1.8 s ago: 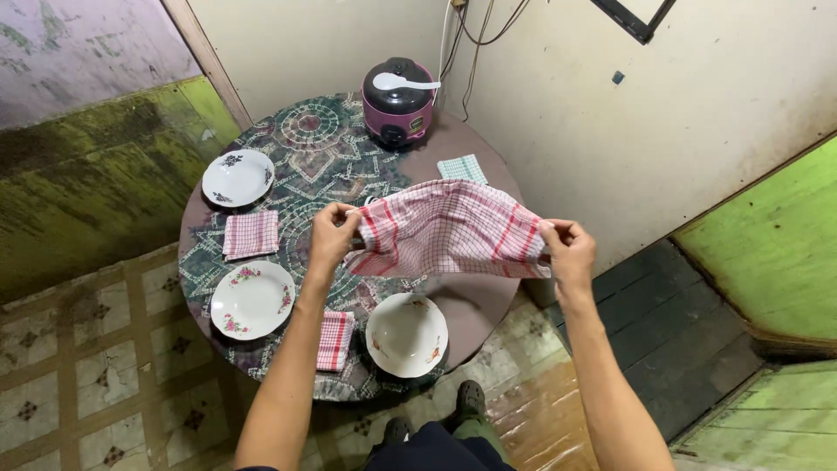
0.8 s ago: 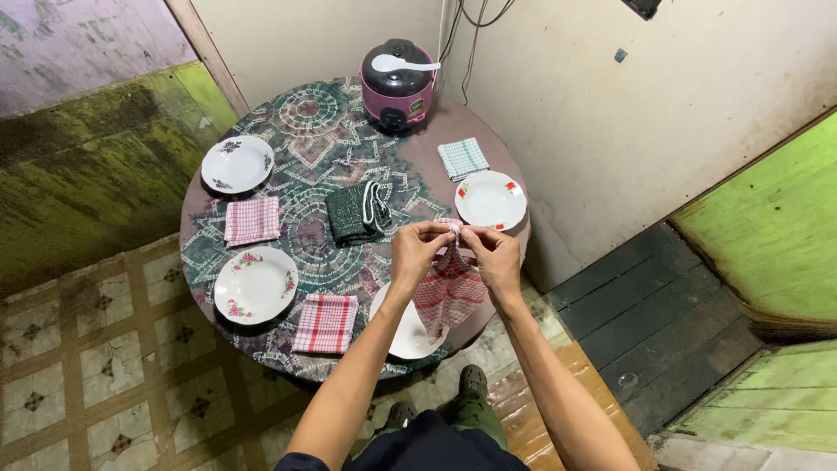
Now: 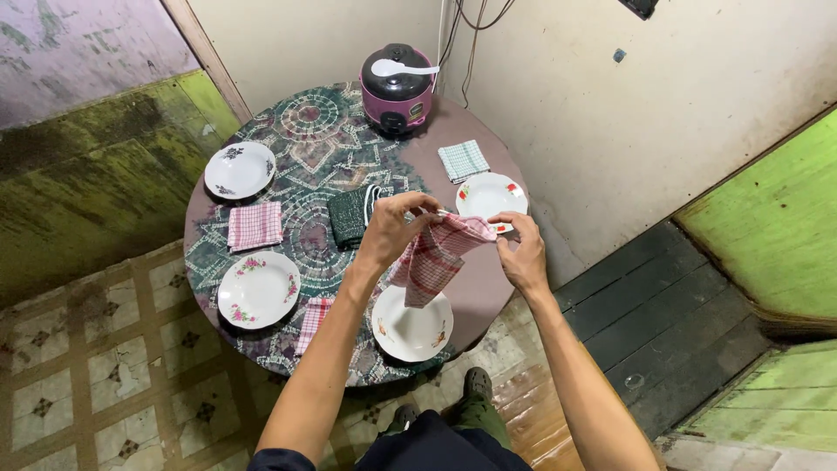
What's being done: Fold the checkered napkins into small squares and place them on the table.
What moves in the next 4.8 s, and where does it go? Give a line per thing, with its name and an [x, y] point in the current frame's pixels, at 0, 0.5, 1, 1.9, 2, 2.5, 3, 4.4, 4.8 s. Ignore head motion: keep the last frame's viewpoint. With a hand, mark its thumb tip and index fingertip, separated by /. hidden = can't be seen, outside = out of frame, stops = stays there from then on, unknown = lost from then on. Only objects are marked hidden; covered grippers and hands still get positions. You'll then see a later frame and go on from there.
red and white checkered napkin: [435, 255] [432, 254] [433, 244] [447, 236] [443, 228] [457, 212] [461, 185] [424, 283] [418, 309]
left hand: [438, 219]/[440, 208] [412, 210]/[415, 201] [377, 209]/[374, 202] [374, 210]/[376, 207] [374, 207]/[373, 205] [379, 192]/[375, 192] [391, 194]/[386, 195] [402, 344]/[395, 346] [395, 373]/[385, 378]
right hand: [501, 237]/[495, 222] [506, 277]/[484, 246] [506, 261]/[505, 246] [527, 214]/[530, 211] [527, 213]/[530, 211] [523, 172]/[522, 167] [521, 149]/[517, 149] [486, 273]/[486, 273] [486, 301]/[488, 300]

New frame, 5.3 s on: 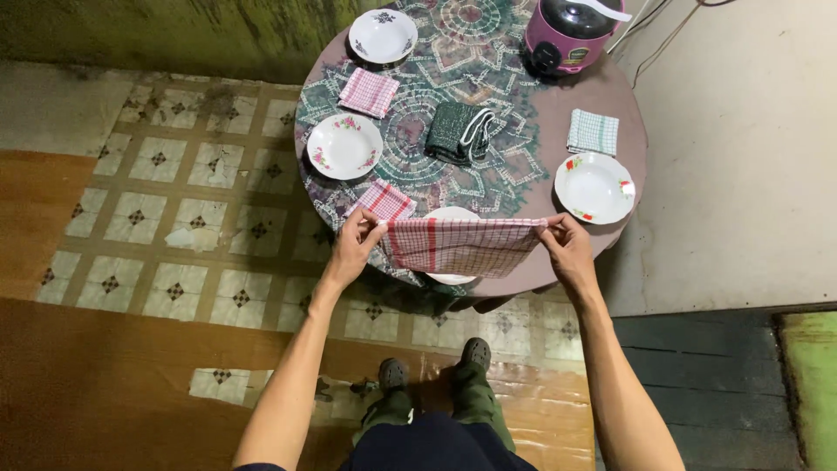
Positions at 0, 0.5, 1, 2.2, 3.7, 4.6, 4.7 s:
red and white checkered napkin: [460, 245] [462, 225] [452, 225] [448, 244] stops
left hand: [384, 228]/[378, 228] [396, 190]/[387, 181] [388, 245]/[385, 240] [394, 243]/[388, 239] [396, 217]/[393, 224] [414, 251]/[407, 234] [412, 253]/[408, 237]
right hand: [538, 227]/[539, 229] [541, 199]/[546, 198] [516, 255]/[514, 254] [501, 249]/[502, 248] [493, 220]/[495, 220] [492, 245]/[491, 233] [492, 244]/[493, 234]

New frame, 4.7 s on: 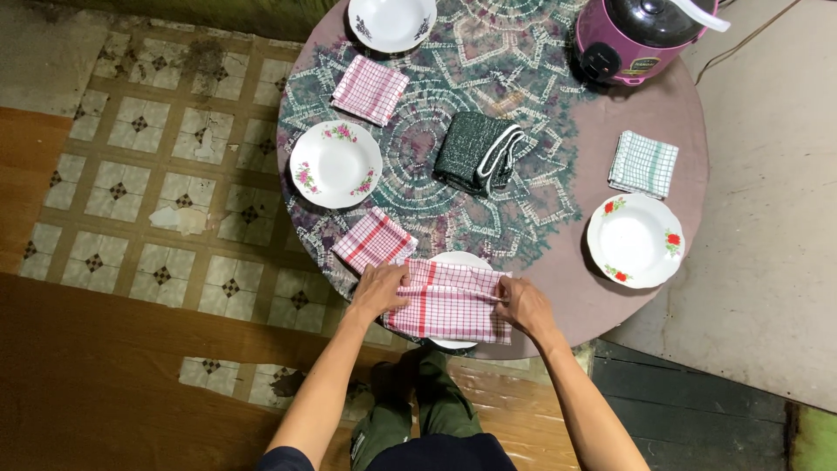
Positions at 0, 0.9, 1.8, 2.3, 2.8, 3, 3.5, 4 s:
red and white checkered napkin: [449, 302] [458, 295] [490, 243] [475, 301] [463, 284] [446, 296] [449, 308] [452, 307]
left hand: [406, 305]/[403, 284] [410, 269]/[394, 263] [419, 243]/[418, 220] [412, 263]/[407, 247] [405, 274]/[401, 250] [397, 285]/[386, 267] [396, 328]/[381, 314] [380, 360]/[396, 353]
right hand: [500, 306]/[502, 292] [515, 291]/[520, 288] [559, 253]/[557, 253] [556, 273]/[560, 273] [531, 277]/[532, 274] [504, 295]/[504, 298] [497, 343]/[498, 335] [509, 371]/[501, 363]

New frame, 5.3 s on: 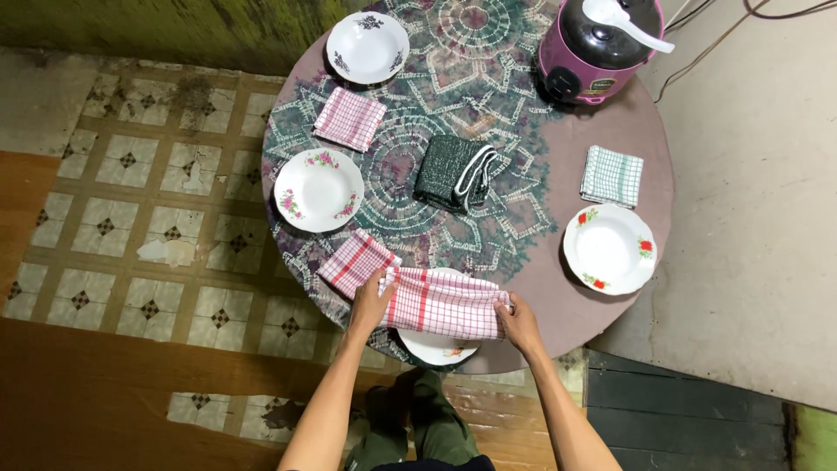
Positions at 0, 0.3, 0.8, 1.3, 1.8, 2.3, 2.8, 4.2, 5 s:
red and white checkered napkin: [443, 304] [443, 306] [444, 304] [438, 298] [446, 299] [445, 299] [446, 303] [420, 390] [552, 371]
left hand: [397, 282]/[385, 272] [400, 278]/[381, 264] [395, 298]/[376, 282] [427, 311]/[433, 295] [441, 312]/[440, 273] [403, 303]/[378, 274] [398, 316]/[394, 322] [395, 340]/[356, 289] [529, 359]/[571, 328]
right hand: [495, 303]/[496, 302] [493, 298]/[500, 298] [500, 304]/[501, 306] [476, 302]/[482, 280] [450, 313]/[460, 276] [497, 298]/[522, 281] [498, 330]/[498, 332] [484, 432]/[484, 418] [590, 336]/[593, 294]

